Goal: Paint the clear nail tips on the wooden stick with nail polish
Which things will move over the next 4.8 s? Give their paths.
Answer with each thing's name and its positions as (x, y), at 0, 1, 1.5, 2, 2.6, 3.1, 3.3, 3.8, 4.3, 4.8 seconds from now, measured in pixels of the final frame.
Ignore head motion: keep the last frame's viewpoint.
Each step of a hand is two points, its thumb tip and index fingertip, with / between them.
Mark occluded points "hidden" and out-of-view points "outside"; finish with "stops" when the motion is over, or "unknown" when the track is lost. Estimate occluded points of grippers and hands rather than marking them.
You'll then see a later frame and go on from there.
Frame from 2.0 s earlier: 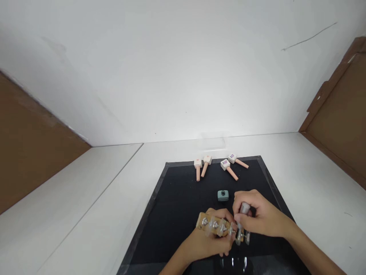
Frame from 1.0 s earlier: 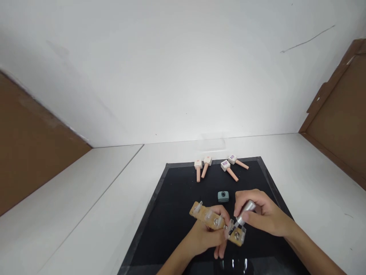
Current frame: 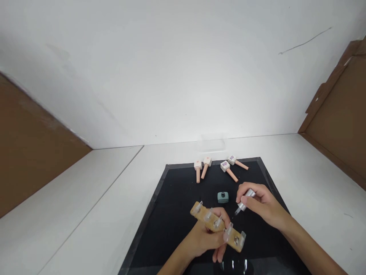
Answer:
wooden stick with clear nail tips: (217, 225) (208, 210) (200, 208) (212, 218) (219, 222) (218, 219) (217, 220) (216, 218) (212, 216) (205, 214)
silver nail polish brush cap: (245, 201) (235, 189) (230, 194) (237, 184) (226, 190) (231, 184) (230, 185) (231, 185) (238, 182) (246, 189)
left hand: (229, 235)/(224, 229) (224, 211)/(217, 209) (225, 207)/(220, 205) (238, 227)/(234, 223) (246, 241)/(240, 232) (240, 241)/(235, 231) (241, 240)/(235, 230) (239, 237)/(234, 229) (235, 231)/(230, 225) (231, 223)/(224, 222)
right hand: (235, 197)/(238, 207) (233, 182)/(229, 186) (223, 198)/(223, 193) (233, 187)/(230, 185) (222, 195)/(219, 194) (226, 186)/(223, 186) (225, 188)/(222, 187) (225, 188)/(224, 189) (231, 184)/(231, 182) (245, 188)/(237, 191)

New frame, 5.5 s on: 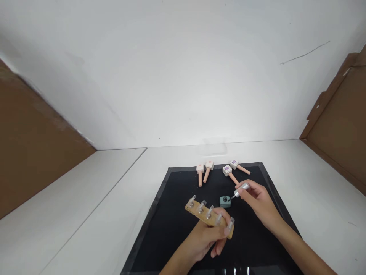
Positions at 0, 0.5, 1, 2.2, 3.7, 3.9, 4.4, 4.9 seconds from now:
wooden stick with clear nail tips: (209, 217) (211, 219) (210, 219) (208, 219) (213, 226) (213, 225) (213, 226) (214, 228)
silver nail polish brush cap: (241, 190) (236, 188) (238, 186) (243, 211) (245, 210) (246, 211) (249, 209) (249, 208)
left hand: (232, 228)/(227, 228) (234, 232)/(229, 229) (234, 232)/(228, 229) (232, 230)/(228, 228) (242, 237)/(235, 233) (242, 237)/(233, 234) (239, 237)/(232, 233) (238, 235)/(234, 232)
right hand: (236, 188)/(237, 192) (232, 182)/(237, 193) (234, 180)/(241, 192) (240, 209)/(238, 217) (234, 206)/(254, 216) (234, 207)/(255, 218) (238, 203)/(259, 217) (240, 201)/(261, 217)

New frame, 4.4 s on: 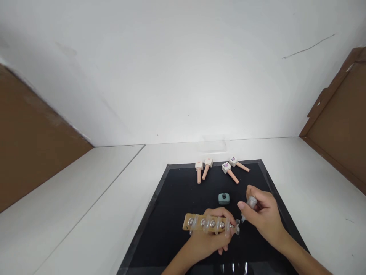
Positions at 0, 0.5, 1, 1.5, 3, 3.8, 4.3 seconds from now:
wooden stick with clear nail tips: (212, 224) (212, 226) (212, 226) (210, 224) (204, 220) (206, 217) (207, 218)
silver nail polish brush cap: (249, 206) (249, 205) (249, 203) (251, 202) (251, 199) (246, 206) (247, 215)
left hand: (238, 235)/(232, 230) (237, 233)/(233, 230) (238, 235)/(233, 231) (240, 235)/(232, 231) (227, 232)/(224, 229) (231, 227)/(226, 227) (232, 230)/(227, 228)
right hand: (238, 200)/(260, 214) (240, 198)/(262, 215) (240, 196)/(261, 211) (241, 195)/(261, 211) (245, 193)/(256, 208) (235, 204)/(254, 219) (234, 207)/(256, 220)

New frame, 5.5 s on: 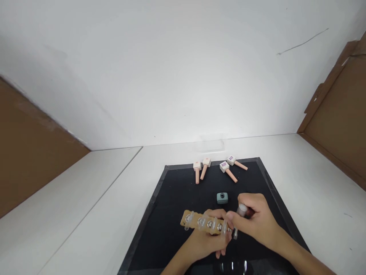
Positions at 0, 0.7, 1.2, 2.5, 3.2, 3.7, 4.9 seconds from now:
wooden stick with clear nail tips: (209, 224) (209, 226) (210, 232) (204, 219) (198, 218) (200, 218) (203, 218)
silver nail polish brush cap: (241, 212) (246, 209) (245, 216) (247, 191) (237, 204) (236, 199) (244, 201)
left hand: (236, 238)/(227, 234) (236, 239)/(229, 235) (230, 235)/(230, 236) (232, 223)/(224, 221) (226, 220)/(220, 219) (227, 221)/(221, 222) (230, 222)/(224, 222)
right hand: (230, 207)/(254, 218) (233, 203)/(257, 215) (231, 208)/(257, 219) (241, 186)/(244, 197) (233, 204)/(231, 206) (232, 200)/(231, 201) (236, 201)/(236, 204)

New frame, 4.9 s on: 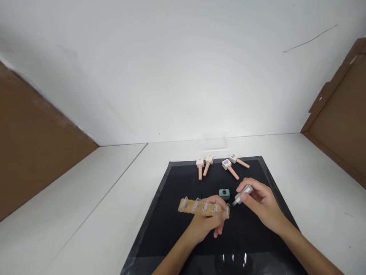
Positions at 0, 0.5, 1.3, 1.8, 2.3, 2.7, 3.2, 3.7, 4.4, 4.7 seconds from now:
silver nail polish brush cap: (243, 194) (242, 195) (242, 192) (242, 200) (240, 204) (242, 202) (244, 197) (243, 201) (243, 202) (246, 201)
left hand: (229, 213)/(224, 213) (224, 213)/(221, 212) (223, 216)/(220, 215) (225, 216)/(221, 214) (233, 216)/(226, 215) (236, 218)/(227, 216) (236, 221)/(229, 218) stops
right hand: (236, 194)/(235, 197) (238, 195)/(235, 195) (235, 194)/(236, 196) (235, 195)/(236, 199) (234, 201)/(238, 207) (235, 203)/(240, 209) (239, 195)/(241, 203) stops

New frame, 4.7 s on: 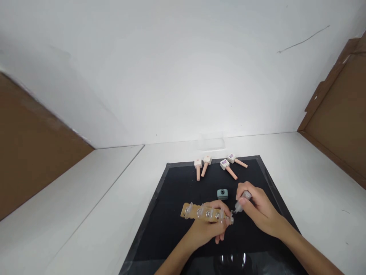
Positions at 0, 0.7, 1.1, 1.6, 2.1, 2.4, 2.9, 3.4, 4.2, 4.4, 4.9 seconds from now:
wooden stick with clear nail tips: (208, 214) (206, 212) (206, 211) (200, 208) stops
silver nail polish brush cap: (243, 201) (243, 197) (246, 187) (245, 196) (239, 200) (237, 201) (238, 203) (241, 196) (244, 202) (239, 205) (243, 197)
left hand: (235, 222)/(228, 220) (232, 218)/(226, 218) (232, 216)/(225, 216) (222, 214)/(219, 212) (223, 216)/(220, 214) stops
right hand: (236, 194)/(238, 203) (237, 194)/(238, 202) (241, 185)/(239, 187) (235, 197)/(244, 201) (233, 207)/(235, 203) (230, 208)/(234, 206) (227, 209)/(233, 206) (234, 198)/(236, 199) (232, 206)/(236, 207) (228, 210)/(233, 212) (233, 198)/(237, 201)

